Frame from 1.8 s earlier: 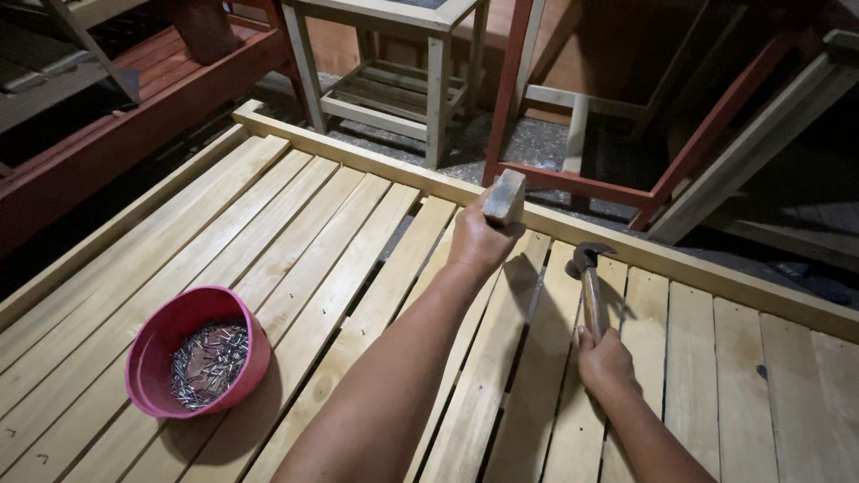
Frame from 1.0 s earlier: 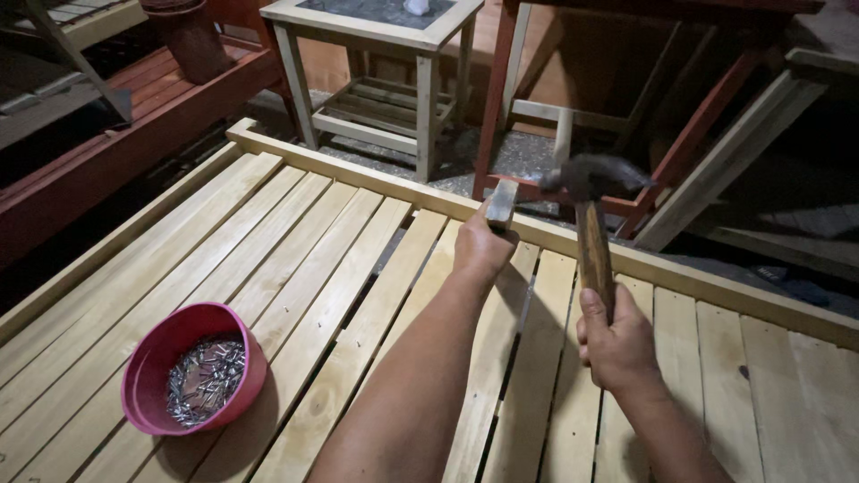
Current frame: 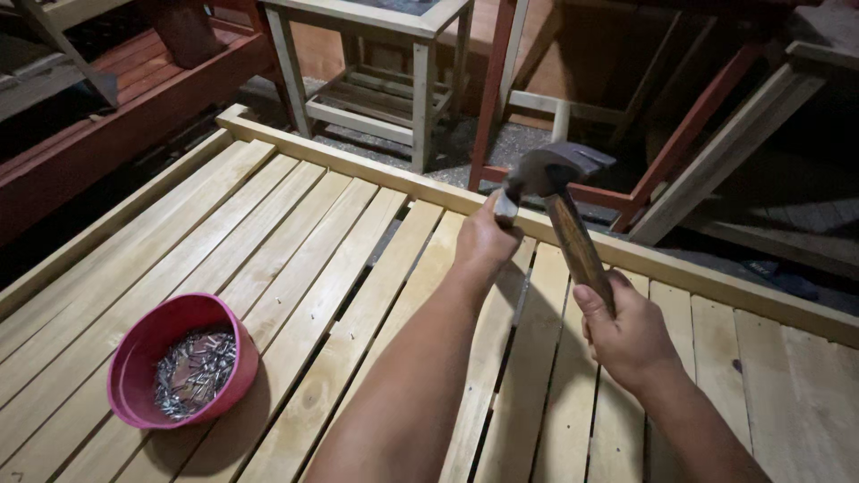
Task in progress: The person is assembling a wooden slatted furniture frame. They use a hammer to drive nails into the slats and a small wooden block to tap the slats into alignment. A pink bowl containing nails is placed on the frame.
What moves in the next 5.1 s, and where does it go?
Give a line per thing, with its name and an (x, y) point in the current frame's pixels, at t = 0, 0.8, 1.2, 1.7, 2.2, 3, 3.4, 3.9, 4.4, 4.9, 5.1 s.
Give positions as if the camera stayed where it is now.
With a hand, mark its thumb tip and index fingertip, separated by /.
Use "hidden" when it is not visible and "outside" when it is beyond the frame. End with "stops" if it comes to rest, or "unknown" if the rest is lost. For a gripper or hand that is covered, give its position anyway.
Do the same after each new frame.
claw hammer with wooden handle: (570, 231) (590, 217) (572, 238) (548, 254) (542, 259) (560, 240) (539, 281) (539, 279) (545, 289) (527, 211) (514, 236)
wedge-shaped wooden block: (506, 208) (514, 204) (517, 204) (517, 205) (515, 208) (512, 207) (483, 220) (473, 224) (465, 226) stops
left hand: (520, 230)/(504, 188) (522, 228)/(511, 197) (524, 231)/(515, 197) (528, 233)/(514, 199) (528, 233)/(511, 199) (524, 235)/(510, 199) (499, 242)/(486, 203) (490, 240)/(481, 210) (483, 245)/(474, 228) stops
right hand: (578, 288)/(583, 298) (579, 264)/(589, 274) (568, 274)/(581, 276) (563, 276)/(565, 291) (547, 277)/(556, 293) (566, 268)/(556, 280) (549, 321)/(553, 323) (538, 318)/(555, 327) (549, 336)/(554, 337) (534, 263)/(546, 259) (527, 272)/(539, 275)

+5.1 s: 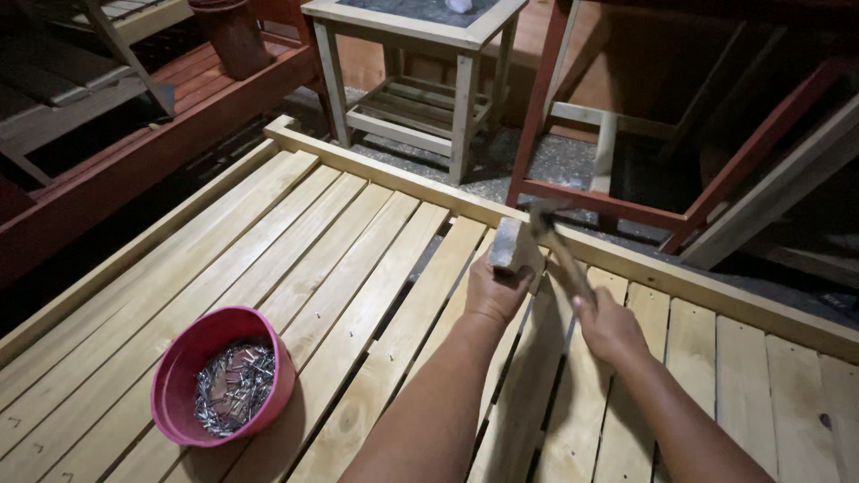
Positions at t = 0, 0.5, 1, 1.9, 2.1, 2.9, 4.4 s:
claw hammer with wooden handle: (564, 258) (561, 261) (569, 252) (567, 251) (583, 223) (571, 279) (574, 245)
wedge-shaped wooden block: (513, 248) (513, 249) (515, 251) (520, 255) (520, 255) (482, 236) (492, 209)
left hand: (532, 269)/(518, 253) (532, 270)/(519, 251) (534, 271)/(524, 246) (536, 272)/(528, 240) (536, 272)/(527, 241) (500, 252)/(487, 221) (509, 235)/(499, 217)
right hand: (578, 297)/(589, 300) (574, 297)/(588, 298) (578, 294)/(591, 297) (582, 289)/(587, 301) (581, 279)/(588, 283) (581, 318)/(593, 328) (585, 287)/(588, 300)

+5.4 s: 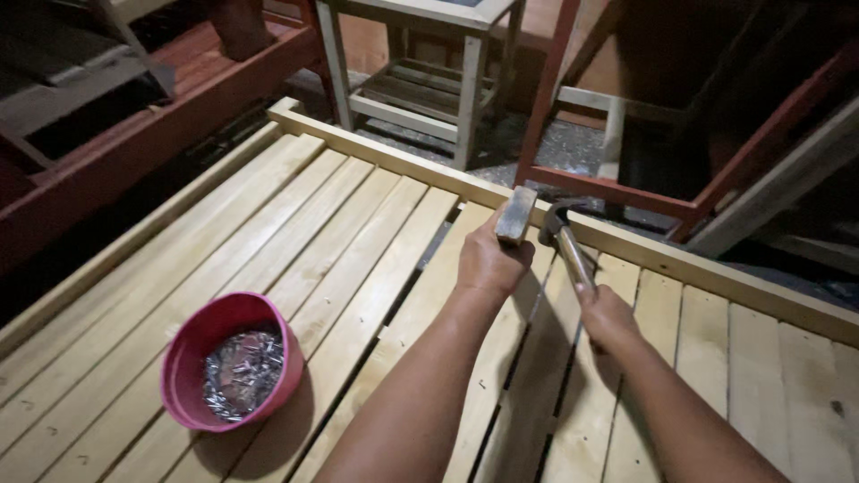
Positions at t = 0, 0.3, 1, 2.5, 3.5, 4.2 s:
claw hammer with wooden handle: (569, 251) (584, 223) (559, 289) (549, 357) (558, 325) (606, 277)
wedge-shaped wooden block: (517, 216) (511, 208) (491, 268) (444, 323) (478, 290) (487, 290)
left hand: (527, 241)/(520, 200) (523, 235)/(515, 207) (505, 282)/(497, 236) (467, 328)/(451, 311) (476, 299)/(482, 304) (492, 320)/(489, 284)
right hand: (583, 284)/(592, 303) (584, 274)/(594, 285) (565, 328)/(578, 343) (560, 432)/(579, 436) (575, 411)/(592, 410) (609, 384)/(616, 385)

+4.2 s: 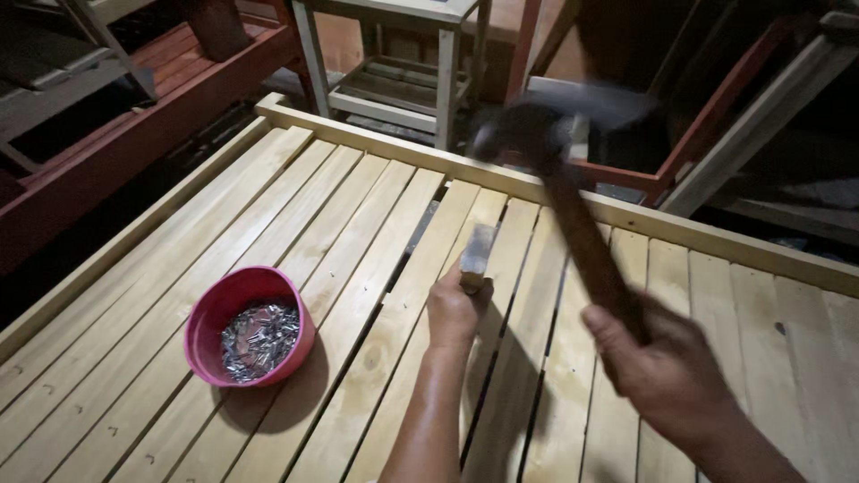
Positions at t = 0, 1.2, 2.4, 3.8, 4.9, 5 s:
claw hammer with wooden handle: (580, 228) (548, 282) (565, 335) (537, 354) (576, 310) (562, 344)
wedge-shaped wooden block: (476, 258) (481, 265) (460, 252) (451, 250) (459, 250) (459, 251)
left hand: (483, 285)/(477, 252) (481, 273)/(479, 249) (479, 269)/(466, 263) (474, 270)/(461, 274) (479, 272)/(468, 264) (479, 271)/(469, 264)
right hand: (588, 317)/(595, 322) (582, 349)/(594, 348) (582, 395)/(590, 399) (560, 404)/(573, 405) (589, 385)/(594, 375) (580, 396)/(589, 384)

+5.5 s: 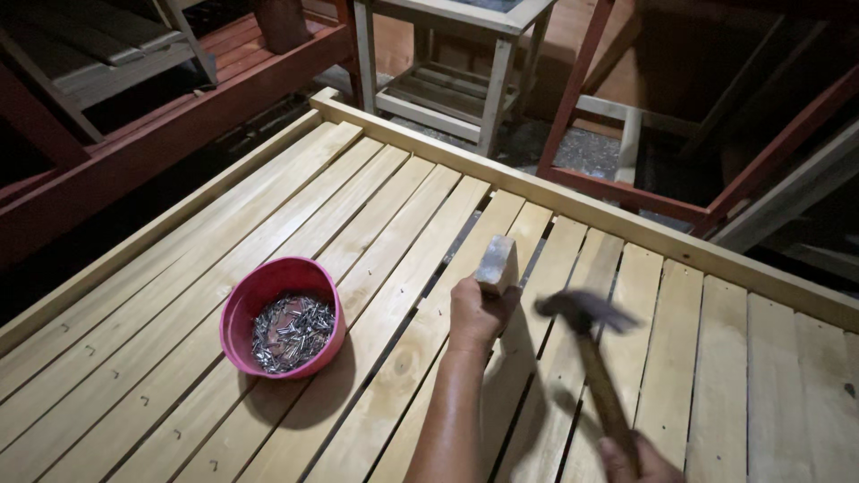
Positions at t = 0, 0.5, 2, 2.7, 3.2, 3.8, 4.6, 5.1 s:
claw hammer with wooden handle: (597, 373) (588, 364) (569, 385) (555, 373) (574, 336) (546, 342) (542, 363) (541, 373)
wedge-shaped wooden block: (498, 266) (497, 266) (511, 257) (531, 262) (507, 275) (495, 281) (516, 240) (509, 213)
left hand: (518, 289)/(505, 280) (515, 289)/(503, 279) (528, 286)/(513, 271) (548, 282)/(507, 229) (527, 302)/(504, 258) (513, 303)/(489, 264) (536, 266)/(513, 257) (533, 243)/(502, 232)
right hand: (607, 438)/(613, 441) (605, 428)/(610, 432) (583, 447)/(604, 455) (567, 422)/(588, 436) (576, 404)/(592, 415) (557, 384)/(577, 403) (558, 414)/(575, 421) (568, 436)/(574, 429)

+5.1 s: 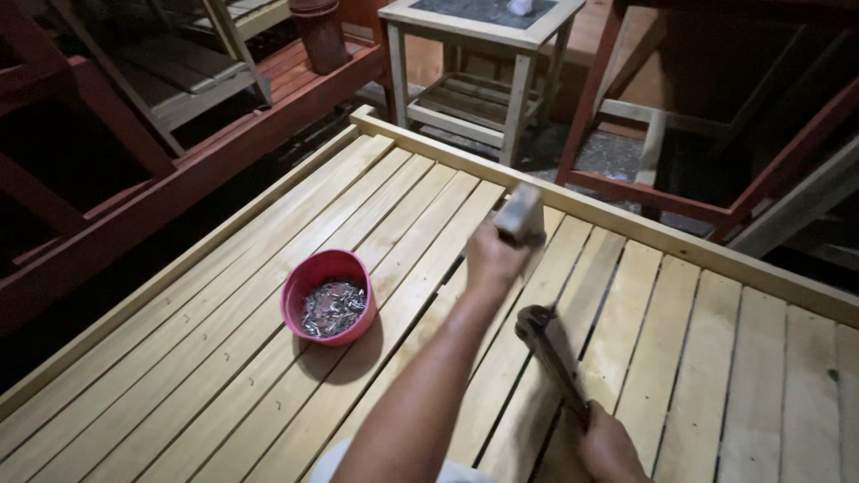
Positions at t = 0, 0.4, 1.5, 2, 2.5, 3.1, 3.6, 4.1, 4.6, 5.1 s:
claw hammer with wooden handle: (556, 362) (560, 367) (575, 351) (582, 351) (617, 310) (607, 260) (606, 279) (606, 335) (546, 331) (553, 319)
wedge-shaped wooden block: (519, 215) (465, 269) (460, 275) (483, 283) (548, 291) (557, 233) (544, 254) (547, 217) stops
left hand: (539, 240)/(513, 231) (479, 276)/(465, 266) (467, 281)/(455, 275) (484, 287)/(470, 276) (549, 300)/(536, 267) (556, 247)/(556, 234) (554, 288)/(523, 230) (546, 249)/(551, 187) (558, 207)/(568, 180) (559, 209)/(570, 177)
right hand: (579, 420)/(586, 415) (575, 416)/(590, 424) (583, 397)/(599, 409) (588, 393)/(588, 414) (618, 359)/(610, 372) (611, 314)/(619, 343) (601, 334)/(599, 350) (605, 391)/(605, 399) (551, 384)/(558, 390) (559, 373)/(570, 373)

